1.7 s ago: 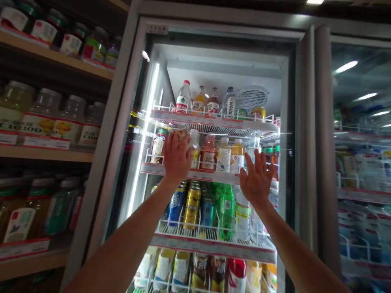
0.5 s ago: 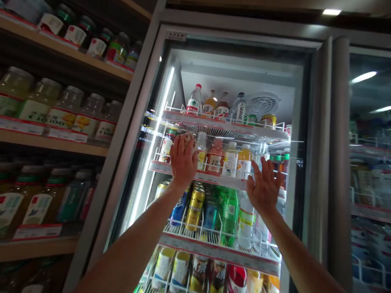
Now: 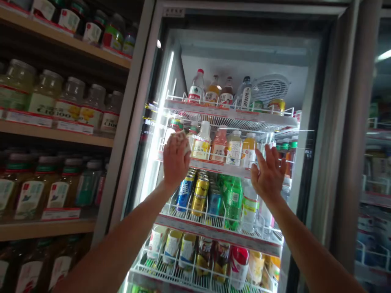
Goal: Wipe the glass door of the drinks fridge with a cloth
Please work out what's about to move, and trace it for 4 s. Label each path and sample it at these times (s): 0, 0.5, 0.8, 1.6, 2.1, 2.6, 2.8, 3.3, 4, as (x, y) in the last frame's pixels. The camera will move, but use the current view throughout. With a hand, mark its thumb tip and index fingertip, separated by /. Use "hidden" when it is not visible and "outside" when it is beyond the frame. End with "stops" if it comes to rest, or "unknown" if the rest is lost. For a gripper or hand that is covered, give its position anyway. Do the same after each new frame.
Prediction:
small patterned cleaning cloth: (181, 141) (178, 152) (173, 152) (180, 152) (225, 146) (219, 139) (212, 135) (210, 158) (192, 166)
left hand: (190, 153)/(189, 141) (183, 161)/(183, 148) (185, 165)/(185, 151) (192, 167)/(193, 154) (223, 158)/(229, 145) (222, 152)/(227, 140) (219, 152)/(223, 138) (207, 166)/(213, 154) (188, 175)/(192, 163)

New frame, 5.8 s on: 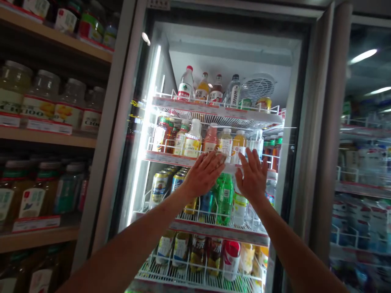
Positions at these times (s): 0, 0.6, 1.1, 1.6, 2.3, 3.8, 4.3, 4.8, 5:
small patterned cleaning cloth: (217, 158) (175, 140) (188, 162) (189, 173) (176, 175) (196, 160) (191, 154) (272, 137) (230, 139)
left hand: (210, 167)/(217, 156) (189, 156)/(189, 143) (190, 174)/(194, 162) (186, 184)/(192, 172) (177, 185)/(178, 171) (196, 173)/(200, 156) (197, 169)/(190, 147) (185, 158)/(181, 140) (185, 159)/(180, 140)
right hand: (236, 168)/(238, 152) (236, 168)/(238, 154) (237, 168)/(238, 154) (237, 168)/(238, 154) (237, 169)/(238, 154) (237, 169)/(238, 154) (198, 167)/(192, 154) (266, 139)/(268, 128) (230, 148)/(232, 133)

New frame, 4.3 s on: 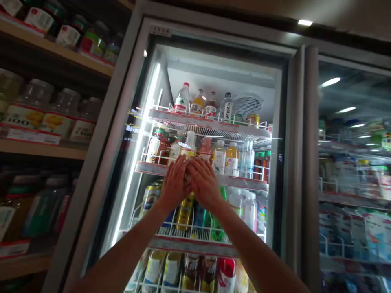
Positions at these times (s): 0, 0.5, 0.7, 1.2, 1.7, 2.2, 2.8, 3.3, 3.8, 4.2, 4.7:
small patterned cleaning cloth: (188, 167) (264, 151) (225, 153) (226, 160) (229, 156) (259, 166) (227, 175) (246, 176) (234, 174) (220, 177) (222, 177)
left hand: (193, 182)/(188, 161) (182, 171)/(179, 153) (182, 171)/(178, 153) (180, 172)/(177, 154) (179, 167)/(175, 148) (179, 169)/(179, 152) unknown
right hand: (195, 180)/(189, 167) (258, 154)/(260, 143) (226, 161)/(227, 147) (236, 169)/(234, 157) (228, 168)/(226, 156) (244, 174)/(246, 161) (235, 185)/(231, 173) (237, 187)/(235, 174) (227, 188)/(225, 174) (222, 191)/(219, 179) (226, 190)/(221, 178)

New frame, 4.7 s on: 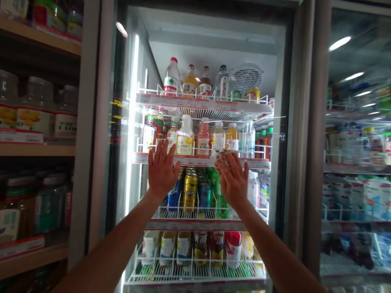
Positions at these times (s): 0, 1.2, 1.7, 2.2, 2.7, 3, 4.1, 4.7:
small patterned cleaning cloth: (222, 159) (184, 116) (159, 106) (113, 153) (126, 167) (144, 194) (216, 157) (245, 166)
left hand: (180, 162)/(176, 144) (148, 166)/(143, 149) (131, 174)/(127, 159) (98, 187)/(94, 169) (91, 197)/(89, 179) (106, 200)/(104, 182) (180, 187)/(178, 170) (189, 187)/(185, 170)
right hand: (227, 172)/(222, 159) (188, 135)/(178, 122) (161, 121)/(150, 109) (122, 157)/(106, 154) (131, 187)/(116, 182) (153, 207)/(137, 205) (217, 182)/(207, 171) (243, 183)/(239, 170)

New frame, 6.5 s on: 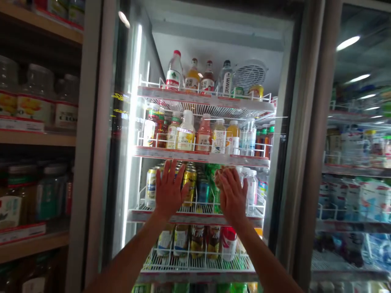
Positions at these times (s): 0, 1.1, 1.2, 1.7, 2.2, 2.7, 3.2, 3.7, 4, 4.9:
small patterned cleaning cloth: (222, 176) (222, 173) (228, 170) (263, 153) (229, 158) (256, 146) (228, 150) (237, 133) (232, 128) (232, 102)
left hand: (188, 182)/(186, 165) (188, 182)/(185, 165) (188, 181)/(185, 165) (188, 182)/(186, 165) (188, 182)/(185, 165) (187, 181)/(185, 165) (185, 177)/(184, 161) (172, 149)/(164, 132) stops
right hand: (232, 186)/(233, 170) (232, 182)/(231, 166) (232, 180)/(231, 165) (254, 165)/(259, 149) (238, 167)/(235, 151) (245, 160)/(246, 144) (235, 159)/(234, 142) (235, 146)/(234, 129) (239, 137)/(237, 120) (223, 116)/(220, 100)

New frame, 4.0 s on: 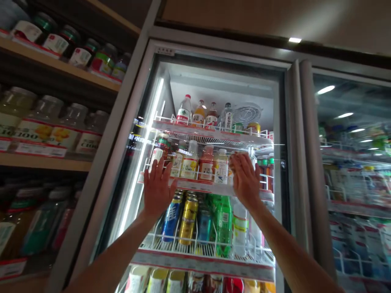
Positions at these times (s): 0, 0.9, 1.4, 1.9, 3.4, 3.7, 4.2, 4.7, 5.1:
small patterned cleaning cloth: (235, 161) (234, 140) (186, 142) (140, 146) (161, 215) (173, 236) (207, 231) (239, 270) (281, 285)
left hand: (177, 179)/(173, 162) (176, 179)/(172, 163) (144, 182)/(142, 167) (114, 189)/(113, 172) (131, 240)/(132, 218) (145, 245)/(147, 222) (168, 264)/(172, 239) (204, 278)/(207, 252) (216, 284)/(219, 259)
right hand: (242, 170)/(239, 154) (227, 151)/(224, 136) (189, 152)/(182, 139) (148, 150)/(136, 144) (165, 237)/(151, 227) (178, 250)/(165, 240) (208, 262)/(198, 246) (241, 279)/(231, 263) (279, 289)/(275, 268)

